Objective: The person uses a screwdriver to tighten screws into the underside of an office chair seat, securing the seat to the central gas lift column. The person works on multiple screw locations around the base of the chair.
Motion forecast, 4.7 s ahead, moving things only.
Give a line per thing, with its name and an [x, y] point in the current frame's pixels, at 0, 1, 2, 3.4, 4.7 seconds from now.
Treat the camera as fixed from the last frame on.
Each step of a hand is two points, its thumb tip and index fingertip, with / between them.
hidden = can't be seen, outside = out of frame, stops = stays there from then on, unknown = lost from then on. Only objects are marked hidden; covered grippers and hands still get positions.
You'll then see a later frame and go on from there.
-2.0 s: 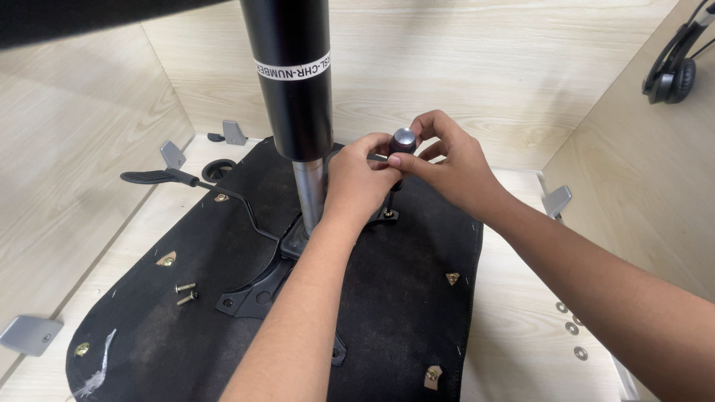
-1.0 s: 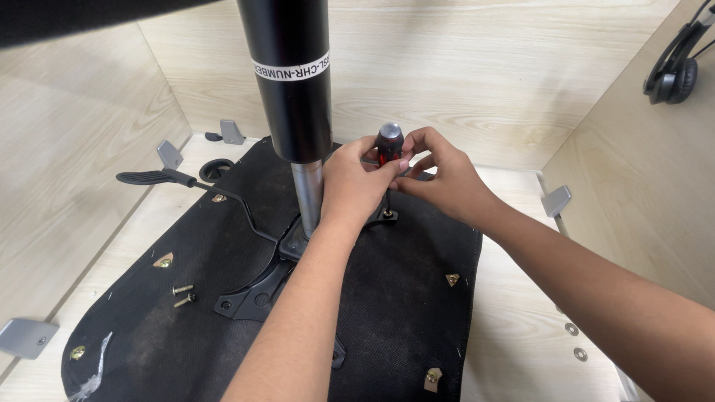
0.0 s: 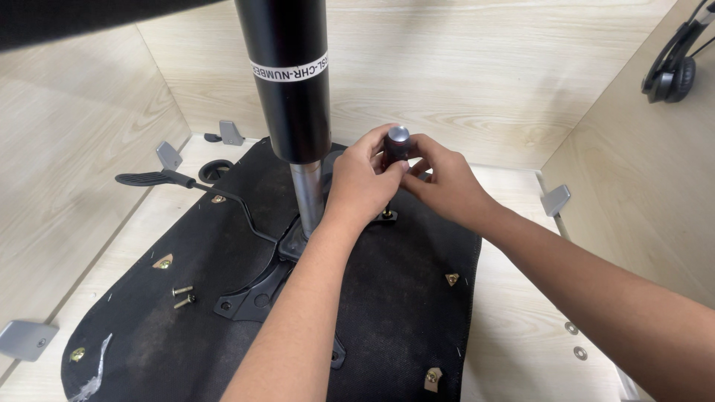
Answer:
left hand: [405, 164]/[396, 124] [401, 157]/[400, 125] [400, 158]/[401, 122] [413, 165]/[400, 131] [395, 172]/[394, 143]
right hand: [398, 177]/[397, 146] [402, 174]/[409, 133] [402, 170]/[397, 137] [402, 167]/[407, 130] [406, 163]/[402, 128]

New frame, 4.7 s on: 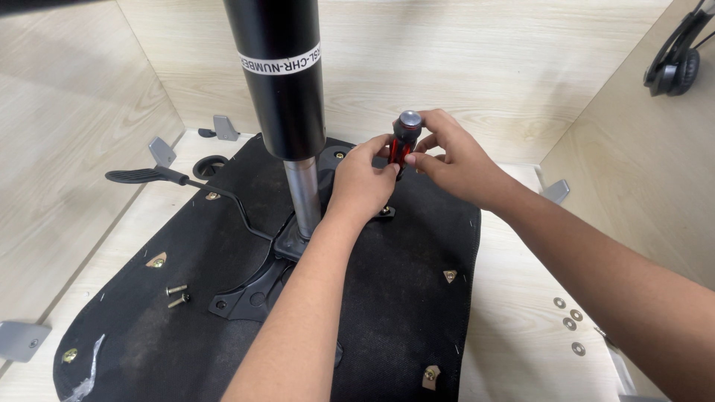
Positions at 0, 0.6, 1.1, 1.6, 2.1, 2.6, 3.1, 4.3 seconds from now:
left hand: [394, 168]/[393, 139] [420, 171]/[399, 162] [408, 167]/[403, 139] [416, 174]/[398, 153] [405, 164]/[395, 149] [413, 173]/[399, 151] [400, 164]/[394, 147] [403, 162]/[395, 142]
right hand: [406, 159]/[401, 124] [395, 157]/[417, 122] [408, 154]/[413, 110] [396, 160]/[409, 126] [401, 154]/[404, 111] [403, 152]/[407, 125] stops

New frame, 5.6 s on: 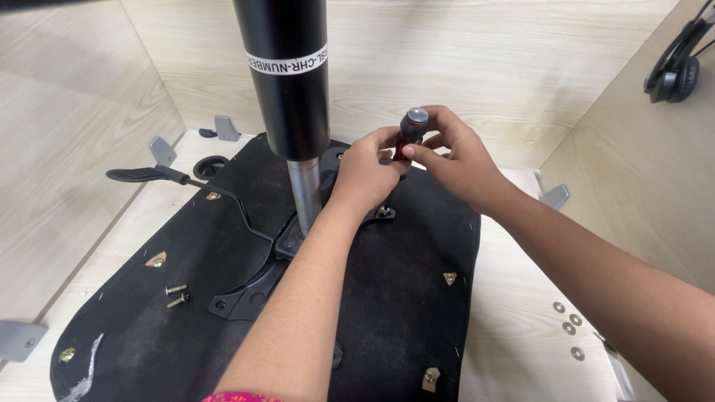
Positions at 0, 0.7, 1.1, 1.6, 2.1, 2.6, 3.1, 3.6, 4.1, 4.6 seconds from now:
left hand: [409, 161]/[405, 130] [410, 163]/[398, 143] [399, 161]/[398, 138] [410, 164]/[405, 148] [403, 164]/[401, 144] stops
right hand: [405, 151]/[408, 123] [401, 153]/[412, 129] [419, 143]/[416, 112] [398, 159]/[403, 129] [406, 149]/[407, 115] [402, 150]/[406, 124] [404, 158]/[413, 112] [404, 152]/[403, 122] [395, 154]/[406, 126] [415, 140]/[417, 110]

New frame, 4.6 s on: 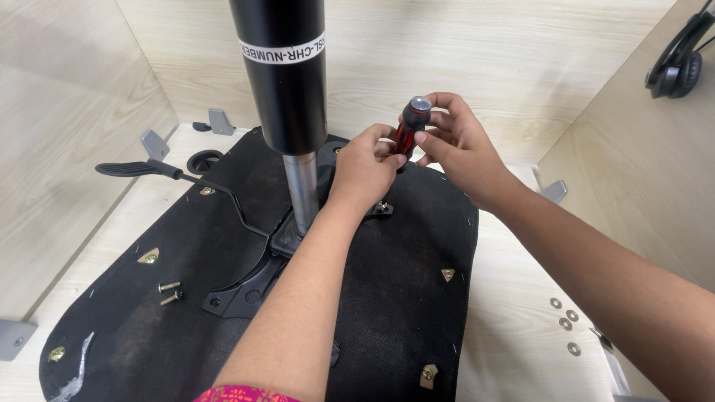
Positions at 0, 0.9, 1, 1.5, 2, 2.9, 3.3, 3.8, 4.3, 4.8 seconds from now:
left hand: [402, 157]/[400, 138] [401, 161]/[398, 132] [405, 163]/[401, 143] [409, 165]/[402, 134] [405, 158]/[401, 147] [405, 162]/[406, 142] [412, 163]/[409, 151] [412, 153]/[411, 130] [416, 158]/[409, 143] [402, 156]/[408, 141]
right hand: [417, 136]/[419, 105] [418, 138]/[423, 108] [417, 140]/[419, 106] [415, 143]/[413, 103] [401, 153]/[420, 102] [419, 144]/[423, 99] [405, 150]/[425, 112] [415, 147]/[414, 105] [410, 142]/[418, 116] [417, 137]/[416, 99]

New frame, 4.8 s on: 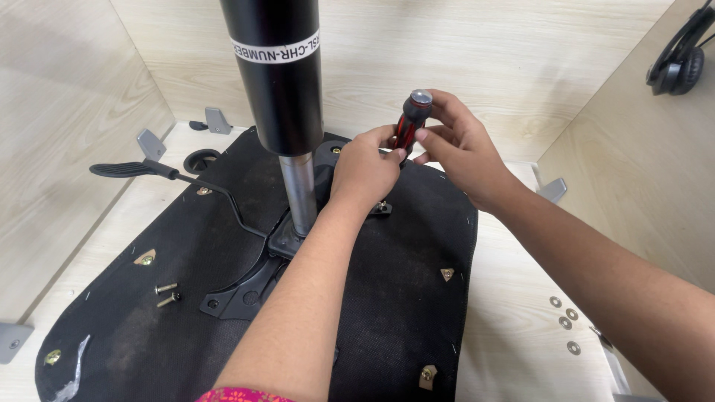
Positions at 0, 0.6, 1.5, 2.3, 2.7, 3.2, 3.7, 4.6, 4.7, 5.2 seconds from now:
left hand: [401, 153]/[407, 137] [415, 150]/[407, 134] [414, 158]/[412, 139] [414, 161]/[410, 144] [406, 156]/[400, 138] [416, 161]/[405, 147] [406, 151]/[403, 133] [413, 162]/[404, 146] [417, 164]/[403, 149] [404, 156]/[402, 117]
right hand: [416, 133]/[415, 95] [409, 144]/[422, 110] [407, 148]/[413, 119] [407, 145]/[416, 120] [421, 134]/[422, 107] [404, 145]/[417, 111] [407, 140]/[416, 103] [401, 150]/[415, 120] [402, 149]/[413, 123] [412, 138]/[414, 109]

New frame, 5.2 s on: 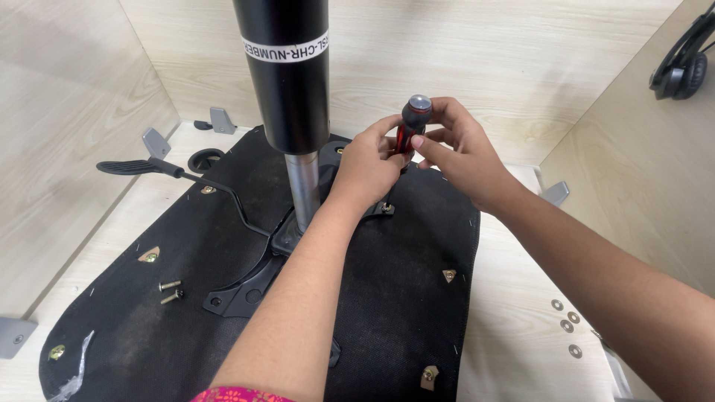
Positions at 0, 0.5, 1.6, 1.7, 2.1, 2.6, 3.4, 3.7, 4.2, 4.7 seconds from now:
red and black screwdriver: [404, 142] [400, 146] [409, 141] [407, 141] [406, 144] [405, 157] [432, 164] [459, 171] [463, 195] [462, 195]
left hand: [404, 158]/[402, 119] [414, 159]/[402, 145] [412, 162]/[402, 141] [415, 167]/[401, 151] [400, 164]/[402, 141] [412, 172]/[404, 144] [387, 213]/[386, 190] [390, 218]/[390, 196] [400, 231]/[406, 198] [391, 225]/[396, 224]
right hand: [412, 140]/[414, 112] [397, 161]/[409, 124] [400, 147]/[416, 113] [405, 146]/[419, 115] [411, 144]/[411, 106] [408, 157]/[408, 129] [445, 149]/[450, 124] [493, 149]/[505, 151] [507, 193]/[497, 200] [505, 192]/[496, 199]

